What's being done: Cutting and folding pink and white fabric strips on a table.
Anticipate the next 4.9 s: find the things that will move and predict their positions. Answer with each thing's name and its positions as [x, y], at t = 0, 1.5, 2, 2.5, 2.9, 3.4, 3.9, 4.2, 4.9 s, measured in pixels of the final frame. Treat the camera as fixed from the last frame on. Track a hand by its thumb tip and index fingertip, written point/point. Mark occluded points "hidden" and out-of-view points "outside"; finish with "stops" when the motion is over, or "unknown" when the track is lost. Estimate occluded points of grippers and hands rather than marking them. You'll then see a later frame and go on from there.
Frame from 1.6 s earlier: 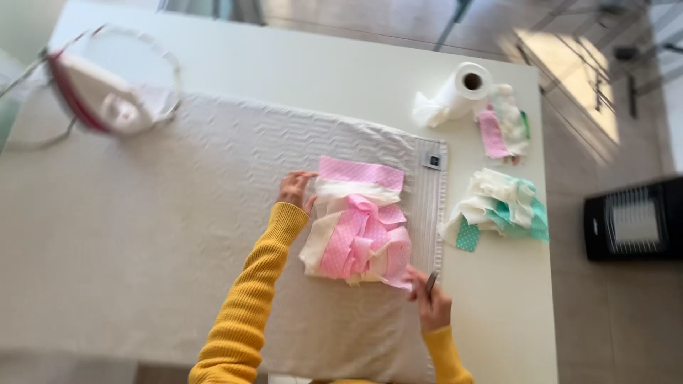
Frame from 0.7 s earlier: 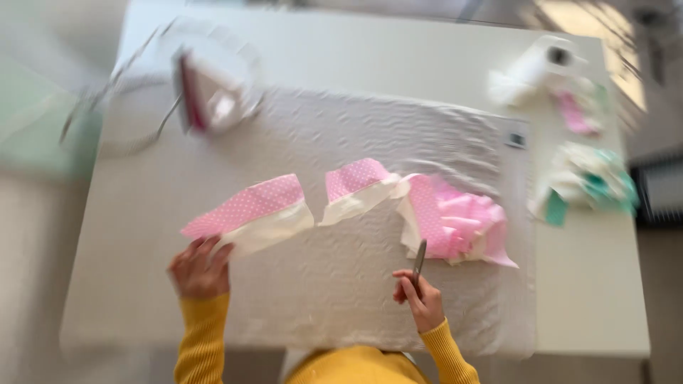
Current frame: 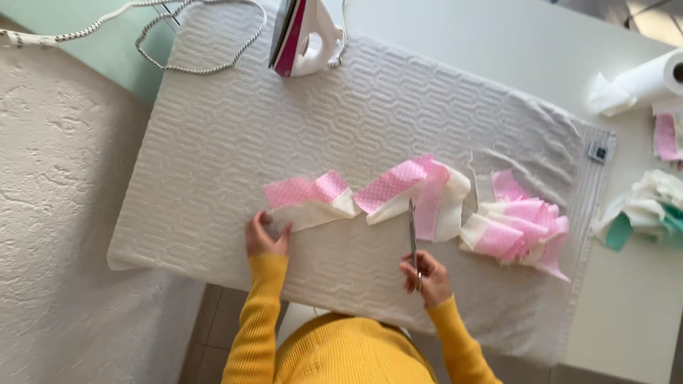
metal scissors: [413, 245] [356, 270] [292, 286] [297, 291] [281, 283] [279, 287] [294, 283] [366, 266] [441, 225]
pink and white fabric strip: [309, 203] [284, 213] [275, 212] [269, 215] [268, 212] [274, 218] [280, 207] stops
left hand: [292, 225]/[262, 213] [259, 255]/[265, 251] [261, 261]/[259, 257] [258, 265]/[252, 261] [257, 265]/[251, 265] [256, 273]/[251, 273] [244, 227]/[239, 226] [252, 192]/[242, 178] [374, 216]/[375, 202]
right hand: [404, 269]/[405, 262] [354, 289]/[359, 288] [290, 310]/[299, 307] [297, 315]/[307, 316] [278, 309]/[288, 307] [276, 309]/[286, 306] [294, 312]/[304, 303] [352, 295]/[360, 294] [429, 246]/[454, 234]

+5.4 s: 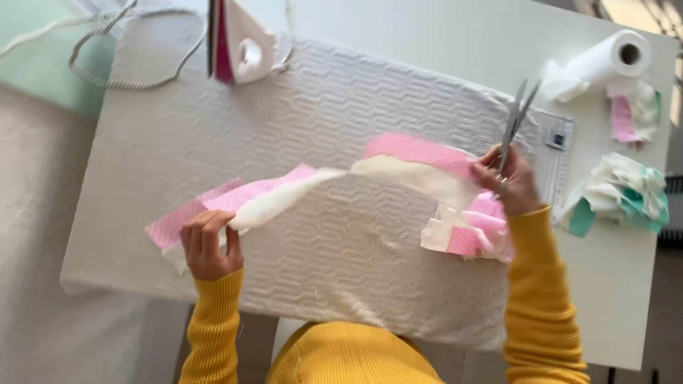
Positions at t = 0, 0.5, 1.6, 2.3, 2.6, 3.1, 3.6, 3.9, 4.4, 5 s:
metal scissors: [510, 137] [452, 140] [386, 250] [403, 242] [382, 257] [387, 247] [386, 289] [401, 290] [387, 299] [379, 325]
pink and white fabric strip: [267, 197] [302, 242] [309, 240] [326, 230] [319, 235] [319, 237] [308, 251] [300, 255] [309, 254] [304, 237]
pink and white fabric strip: [422, 167] [401, 190] stops
left hand: [230, 220]/[228, 216] [279, 293]/[277, 284] [301, 287]/[307, 290] [300, 285]/[307, 278] [309, 278]/[311, 280] [302, 275]/[302, 277] [270, 281]/[268, 278] [264, 286]/[260, 281] [330, 240]/[317, 209] [364, 244]/[357, 210]
right hand: [477, 166]/[489, 157] [436, 164]/[449, 152] [382, 269]/[387, 269] [417, 273]/[416, 245] [397, 275]/[400, 255] [395, 261]/[401, 255] [410, 297]/[393, 288] [402, 316]/[393, 302] [392, 331]/[385, 315] [385, 357]/[380, 340]

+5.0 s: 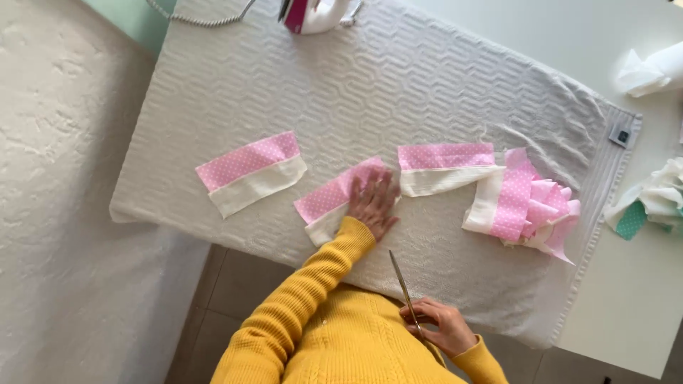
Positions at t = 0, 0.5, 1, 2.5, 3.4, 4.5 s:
metal scissors: [407, 297] [402, 318] [393, 292] [329, 273] [321, 262] [418, 233]
left hand: [399, 216]/[396, 180] [377, 224]/[391, 211] [320, 238]/[316, 235] [313, 248]/[318, 248] [313, 248]/[316, 248] [314, 215]/[301, 215]
right hand: [409, 329]/[405, 312] [437, 338]/[426, 323] [412, 317]/[399, 313] [329, 296]/[342, 294] [323, 280]/[337, 283] [399, 266]/[399, 254]

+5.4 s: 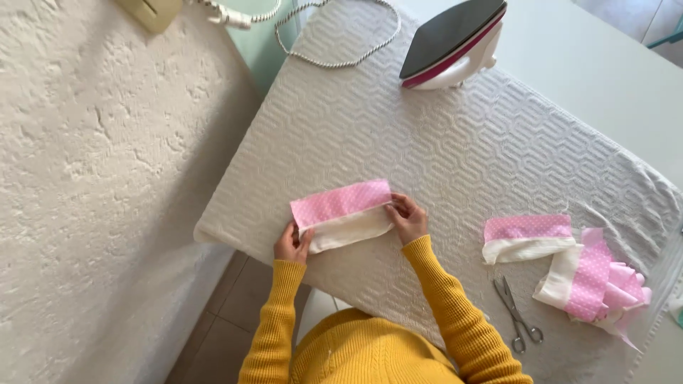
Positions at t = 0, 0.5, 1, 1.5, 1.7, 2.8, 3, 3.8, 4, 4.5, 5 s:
metal scissors: [515, 316] [515, 316] [529, 322] [522, 334] [531, 338] [512, 330] [513, 340] [506, 321] [504, 319] [522, 298] [454, 192]
pink and white fabric strip: [527, 238] [527, 238] [527, 238] [560, 265] [525, 260] [452, 273] [450, 274] [447, 274] [443, 272] [458, 270] [365, 222]
left hand: [314, 228]/[306, 218] [368, 223]/[373, 200] [434, 252]/[418, 211] [513, 276]/[524, 259] [475, 269]/[479, 251] [419, 304]/[415, 296] [417, 304]/[413, 295] [417, 306]/[413, 297] [412, 303]/[410, 296] [438, 286]/[432, 283] [339, 251]/[334, 232]
right hand: [387, 207]/[391, 192] [376, 214]/[384, 191] [511, 332]/[529, 326] [522, 355]/[532, 348] [528, 362]/[520, 359] [500, 355]/[498, 355] [500, 360]/[502, 363] [490, 341]/[492, 344] [487, 339]/[490, 342] [496, 312]/[494, 307] [412, 205]/[427, 198]

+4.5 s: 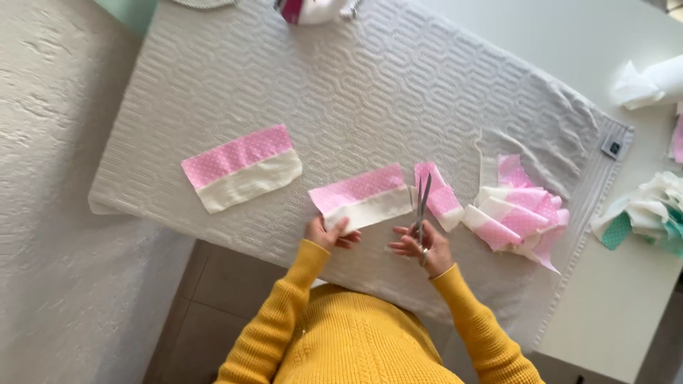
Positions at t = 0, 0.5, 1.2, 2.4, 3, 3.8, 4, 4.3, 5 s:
metal scissors: [422, 217] [314, 109] [287, 105] [535, 233] [461, 283] [449, 269] [447, 273] [375, 284] [357, 272]
pink and white fabric strip: [362, 198] [245, 156] [248, 159] [257, 168] stops
pink and white fabric strip: [438, 196] [438, 196] [438, 196] [443, 193] [394, 212] [389, 215] stops
left hand: [344, 217]/[344, 217] [221, 189]/[223, 173] [214, 189]/[195, 185] [418, 196]/[414, 197] [363, 230]/[356, 223] [347, 230]/[349, 230] [339, 239]/[345, 240] [344, 247]/[345, 249] [343, 252]/[344, 254]
right hand: [406, 236]/[408, 232] [298, 134]/[315, 126] [294, 131]/[303, 119] [498, 239]/[511, 236] [441, 309]/[446, 309] [430, 288]/[435, 292] [428, 296]/[434, 301] [369, 314]/[378, 314] [348, 297]/[358, 297]

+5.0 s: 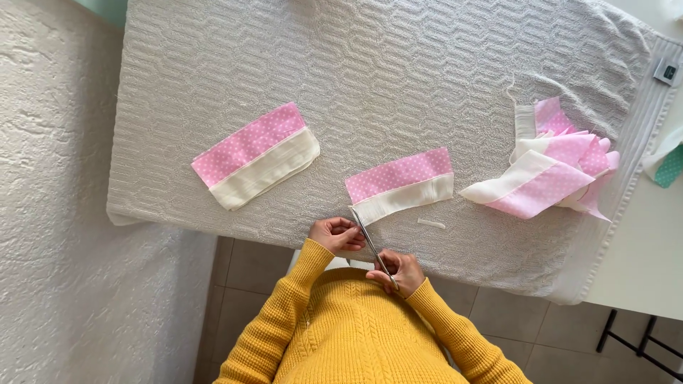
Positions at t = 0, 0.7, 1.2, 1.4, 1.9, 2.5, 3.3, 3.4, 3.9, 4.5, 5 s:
metal scissors: [374, 251] [369, 245] [463, 227] [493, 202] [378, 141] [278, 77] [534, 227] [588, 249] [589, 231] [468, 220] [468, 203]
pink and white fabric strip: [401, 186] [399, 185] [395, 184] [394, 183] [361, 178] [237, 142] [278, 151] stops
pink and white fabric strip: [523, 186] [523, 186] [523, 186] [523, 186] [523, 186] [523, 186] [523, 186] [523, 186] [512, 187] [400, 183] [404, 184]
left hand: [357, 229]/[358, 230] [355, 231]/[357, 229] [411, 235]/[406, 236] [362, 186]/[349, 172] [332, 182]/[321, 178] [202, 160]/[192, 156] [434, 180]/[430, 157] [479, 201]/[472, 171] [483, 173]/[482, 144] [367, 178]/[350, 159] [368, 179]/[348, 153]
right hand: [367, 274]/[377, 272] [364, 268]/[375, 269] [438, 247]/[443, 245] [458, 220]/[468, 215] [386, 167]/[386, 142] [275, 115]/[288, 92] [502, 222]/[515, 223] [550, 238]/[568, 243] [555, 235]/[567, 233] [461, 244]/[462, 244] [461, 227]/[464, 229]

